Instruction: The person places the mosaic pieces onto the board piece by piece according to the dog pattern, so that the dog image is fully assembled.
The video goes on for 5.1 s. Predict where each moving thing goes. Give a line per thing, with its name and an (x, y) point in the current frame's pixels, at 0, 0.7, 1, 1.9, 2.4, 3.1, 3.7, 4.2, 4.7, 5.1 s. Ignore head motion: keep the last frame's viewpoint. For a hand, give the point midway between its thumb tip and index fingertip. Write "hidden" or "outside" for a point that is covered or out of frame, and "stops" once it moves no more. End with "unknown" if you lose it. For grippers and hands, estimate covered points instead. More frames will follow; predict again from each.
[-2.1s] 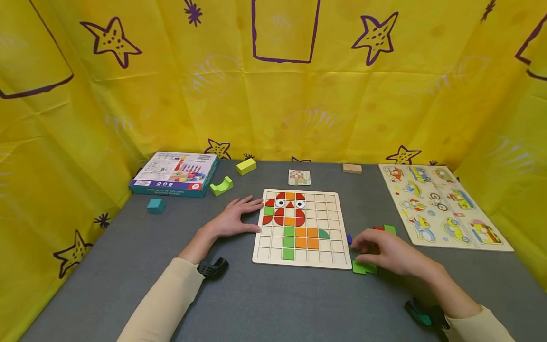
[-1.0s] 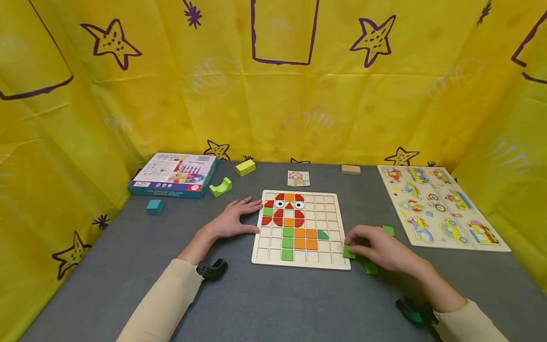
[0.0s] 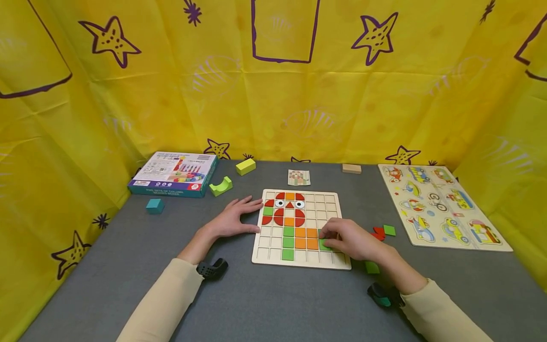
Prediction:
green square tile: (372, 268) (372, 268) (372, 268) (366, 265) (331, 257) (326, 256) stops
right hand: (319, 245) (339, 245) (355, 248) (359, 266) (328, 256) (320, 258) (338, 242) (370, 227) (377, 232) (376, 232)

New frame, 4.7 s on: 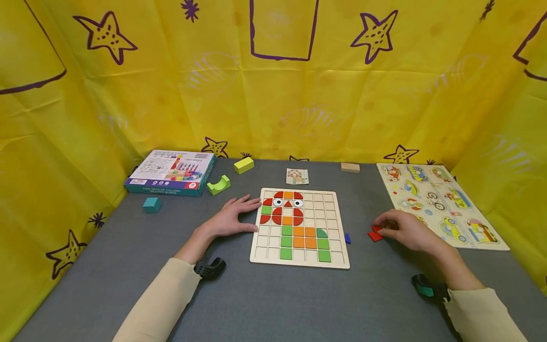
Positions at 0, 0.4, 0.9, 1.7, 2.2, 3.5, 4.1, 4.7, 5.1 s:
red quarter-circle tile: (376, 228) (376, 228) (361, 222) (322, 210) (309, 203) stops
green square tile: (388, 229) (388, 229) (388, 229) (388, 229) (388, 229) (388, 229) (388, 228) (364, 217) (323, 211)
right hand: (376, 232) (374, 232) (358, 224) (316, 208) (302, 202) (348, 205) (385, 231) (361, 217) (321, 209)

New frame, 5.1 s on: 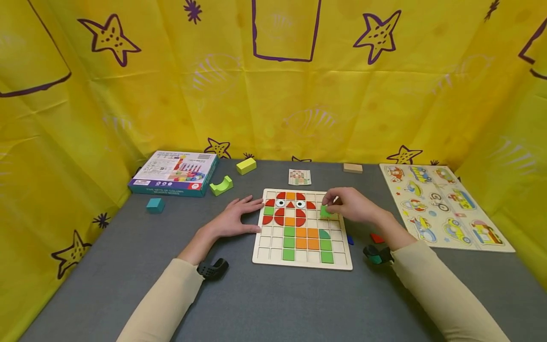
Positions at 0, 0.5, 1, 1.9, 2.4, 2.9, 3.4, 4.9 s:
green square tile: (326, 212) (312, 212) stops
red quarter-circle tile: (377, 238) (377, 238) (377, 238) (377, 238) (376, 239) (368, 234) (343, 225) (314, 221)
right hand: (323, 210) (308, 211) (311, 212) (364, 232) (373, 245) (364, 239) (338, 227) (307, 220)

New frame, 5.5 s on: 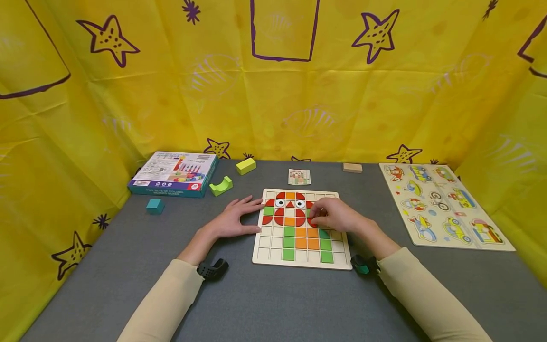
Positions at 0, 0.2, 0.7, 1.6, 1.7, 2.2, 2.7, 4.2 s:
small blue tile: hidden hidden hidden (350, 238) (350, 237) (348, 234) (339, 231) (334, 236)
right hand: (308, 223) (308, 224) (310, 225) (348, 239) (348, 241) (347, 236) (336, 233) (331, 239)

